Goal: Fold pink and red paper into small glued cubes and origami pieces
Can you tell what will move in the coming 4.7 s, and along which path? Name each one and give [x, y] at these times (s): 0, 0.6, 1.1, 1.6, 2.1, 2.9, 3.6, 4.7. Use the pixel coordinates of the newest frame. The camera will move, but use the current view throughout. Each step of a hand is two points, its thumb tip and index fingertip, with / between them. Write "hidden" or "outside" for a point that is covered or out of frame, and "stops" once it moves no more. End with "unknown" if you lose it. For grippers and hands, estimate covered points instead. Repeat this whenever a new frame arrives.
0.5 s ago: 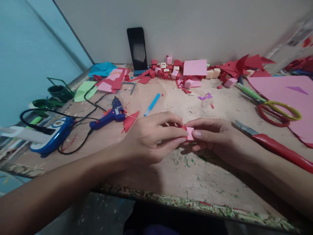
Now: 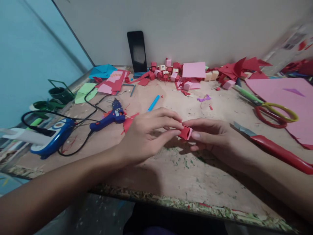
small pink and red paper cube: [186, 133] [188, 133] [186, 138] [186, 139] [183, 138] [180, 138] [183, 141] [180, 136]
left hand: [182, 133]/[186, 132] [184, 139]/[191, 131] [184, 142]/[192, 135] [184, 143]/[191, 136] [187, 144]/[193, 134] [185, 146]/[190, 134] [188, 152]/[191, 138] [186, 145]/[188, 133]
right hand: [188, 134]/[181, 127] [182, 143]/[177, 129] [182, 142]/[177, 136] [180, 150]/[176, 139] [182, 142]/[175, 133] [188, 142]/[184, 144] [187, 148]/[191, 150] [186, 143]/[185, 145]

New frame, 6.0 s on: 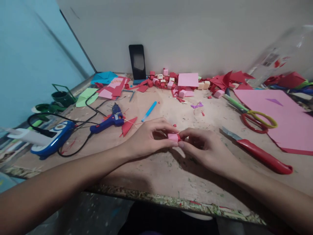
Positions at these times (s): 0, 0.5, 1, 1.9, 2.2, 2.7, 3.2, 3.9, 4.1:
small pink and red paper cube: [174, 138] [174, 135] [174, 136] [174, 135] [175, 135] [172, 137] [173, 140] [175, 133] [174, 131]
left hand: [178, 144]/[181, 136] [177, 138]/[177, 133] [181, 144]/[183, 133] [179, 143]/[182, 130] [179, 140]/[182, 129] [182, 150]/[179, 134] [185, 156]/[180, 139] [177, 143]/[179, 127] [178, 140]/[177, 127]
right hand: [177, 143]/[175, 144] [176, 144]/[174, 136] [178, 140]/[177, 139] [177, 139]/[175, 136] [178, 138]/[175, 135] [176, 141]/[173, 143] [173, 144]/[171, 145] [175, 138]/[174, 136] [177, 138]/[175, 135]

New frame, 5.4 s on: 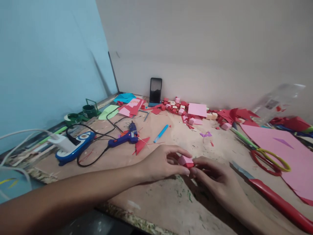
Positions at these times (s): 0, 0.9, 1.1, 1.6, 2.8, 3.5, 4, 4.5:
small pink and red paper cube: [186, 162] [187, 170] [197, 145] stops
red paper strip: [136, 107] [136, 107] [136, 107] [135, 108] [196, 153] [188, 158] stops
left hand: [191, 176]/[193, 160] [189, 181]/[195, 169] [187, 170]/[189, 161] [143, 102]/[140, 101] [191, 156]/[185, 158] [183, 158]/[181, 161] [189, 172]/[183, 157] [186, 162]/[186, 162]
right hand: [190, 168]/[185, 167] [193, 166]/[191, 167] [192, 165]/[192, 169] unknown

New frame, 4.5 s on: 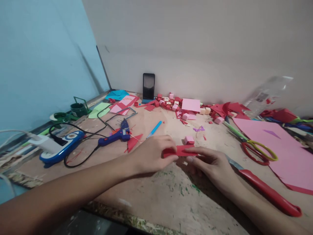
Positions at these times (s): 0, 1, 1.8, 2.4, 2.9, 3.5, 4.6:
red paper strip: [180, 151] [181, 153] [182, 156] [182, 158] [183, 158] [187, 165] [199, 153]
left hand: [178, 158]/[177, 157] [184, 160]/[186, 152] [181, 158]/[181, 164] [184, 162]/[183, 166] [182, 161]/[181, 167] [183, 166]/[182, 172] [186, 160]/[180, 172]
right hand: [186, 157]/[183, 152] [186, 155]/[184, 154] [186, 155]/[183, 159] [185, 158]/[182, 168] [184, 159]/[183, 171] [183, 169]/[193, 184] [188, 156]/[185, 168]

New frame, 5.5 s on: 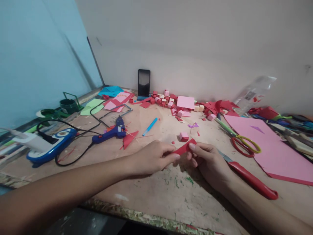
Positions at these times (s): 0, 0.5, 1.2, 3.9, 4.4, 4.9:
red paper strip: [183, 149] [181, 142] [179, 140] [182, 149] [180, 151] [179, 140]
left hand: [180, 158]/[171, 168] [176, 145]/[166, 156] [172, 144]/[174, 146] [173, 146]/[178, 140] [173, 147]/[178, 141] [171, 138]/[171, 136]
right hand: [188, 143]/[188, 158] [192, 138]/[191, 150] [190, 140]/[183, 139] unknown

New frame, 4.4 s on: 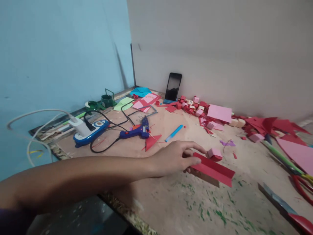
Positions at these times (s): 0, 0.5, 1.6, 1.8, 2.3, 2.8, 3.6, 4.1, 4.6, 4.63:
red paper strip: [212, 169] [212, 155] [214, 157] [216, 156] [217, 162] [214, 156] stops
left hand: [202, 161]/[209, 155] [202, 149]/[201, 147] [204, 162]/[200, 144] [204, 163]/[199, 157] [204, 153]/[200, 157] [206, 158]/[203, 159] [203, 157]/[201, 160] [208, 161]/[206, 161] [208, 161]/[209, 164] [207, 160]/[209, 163]

